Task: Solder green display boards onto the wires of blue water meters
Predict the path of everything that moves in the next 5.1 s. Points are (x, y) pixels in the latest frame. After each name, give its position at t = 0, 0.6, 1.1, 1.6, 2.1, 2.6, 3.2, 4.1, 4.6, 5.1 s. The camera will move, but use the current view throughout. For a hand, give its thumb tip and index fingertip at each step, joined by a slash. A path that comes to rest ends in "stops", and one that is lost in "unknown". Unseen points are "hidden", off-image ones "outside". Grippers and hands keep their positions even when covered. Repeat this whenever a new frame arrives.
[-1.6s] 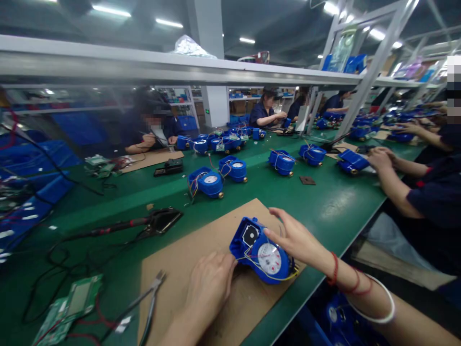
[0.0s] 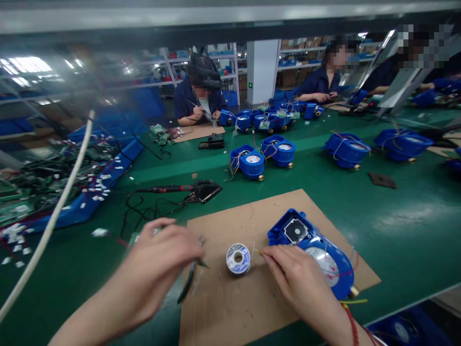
green display board with red lead: (197, 258) (237, 258) (234, 255) stops
left hand: (182, 261)/(201, 261) (226, 260)/(225, 232) (235, 278)/(232, 235) (244, 247)/(244, 248) (240, 246)/(239, 246) (245, 254)/(246, 251) (237, 249)/(239, 238) (248, 246)/(248, 249) (247, 249)/(248, 251) (245, 257)/(248, 252)
right hand: (270, 259)/(261, 257) (271, 255)/(261, 253) (262, 249)/(254, 251) (258, 250)/(250, 254) (256, 250)/(249, 252) (255, 252)/(250, 253) (260, 247)/(253, 252) (261, 247)/(256, 255) (259, 248)/(254, 249) (257, 253)/(253, 256)

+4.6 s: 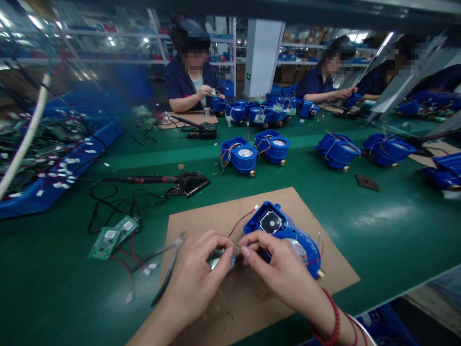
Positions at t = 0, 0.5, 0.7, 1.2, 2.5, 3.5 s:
green display board with red lead: (218, 259) (218, 256) (220, 242) (217, 243) (224, 246) (230, 244)
left hand: (231, 250)/(233, 253) (229, 259)/(232, 254) (227, 260)/(237, 257) (220, 263)/(231, 257) (215, 265)/(224, 253) (226, 259)/(232, 262)
right hand: (245, 250)/(240, 250) (242, 255)/(237, 258) (242, 257)/(237, 259) (240, 261)/(236, 265) (243, 257)/(237, 259) (244, 263)/(235, 263)

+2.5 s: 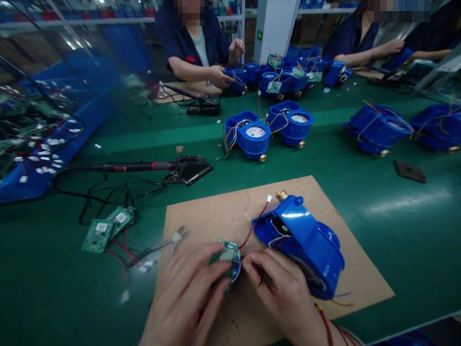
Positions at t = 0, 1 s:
left hand: (216, 280)/(228, 266) (230, 273)/(237, 275)

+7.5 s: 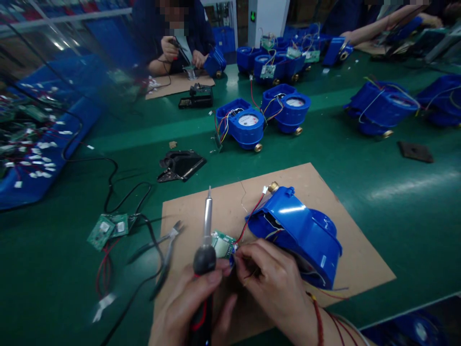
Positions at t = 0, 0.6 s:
black and red soldering iron: (209, 262) (230, 263)

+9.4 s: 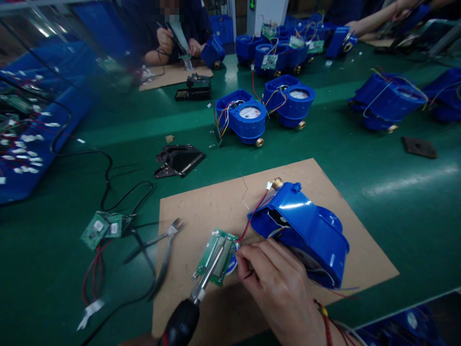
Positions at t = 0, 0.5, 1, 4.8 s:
green display board with red lead: (217, 257) (216, 249) (218, 247) (228, 247)
black and red soldering iron: hidden (221, 267) (221, 261) (215, 253)

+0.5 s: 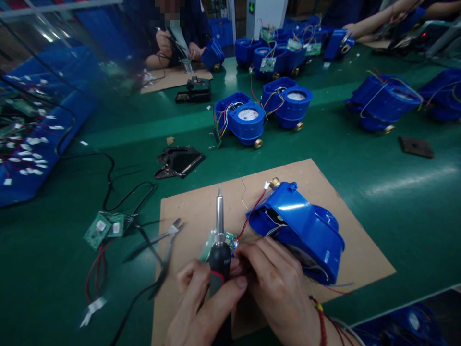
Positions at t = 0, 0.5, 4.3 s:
green display board with red lead: (215, 247) (217, 246) (227, 245)
black and red soldering iron: (220, 264) (220, 259) (213, 250)
left hand: (223, 285)/(239, 281) (226, 279)/(238, 267) (213, 270)/(225, 261)

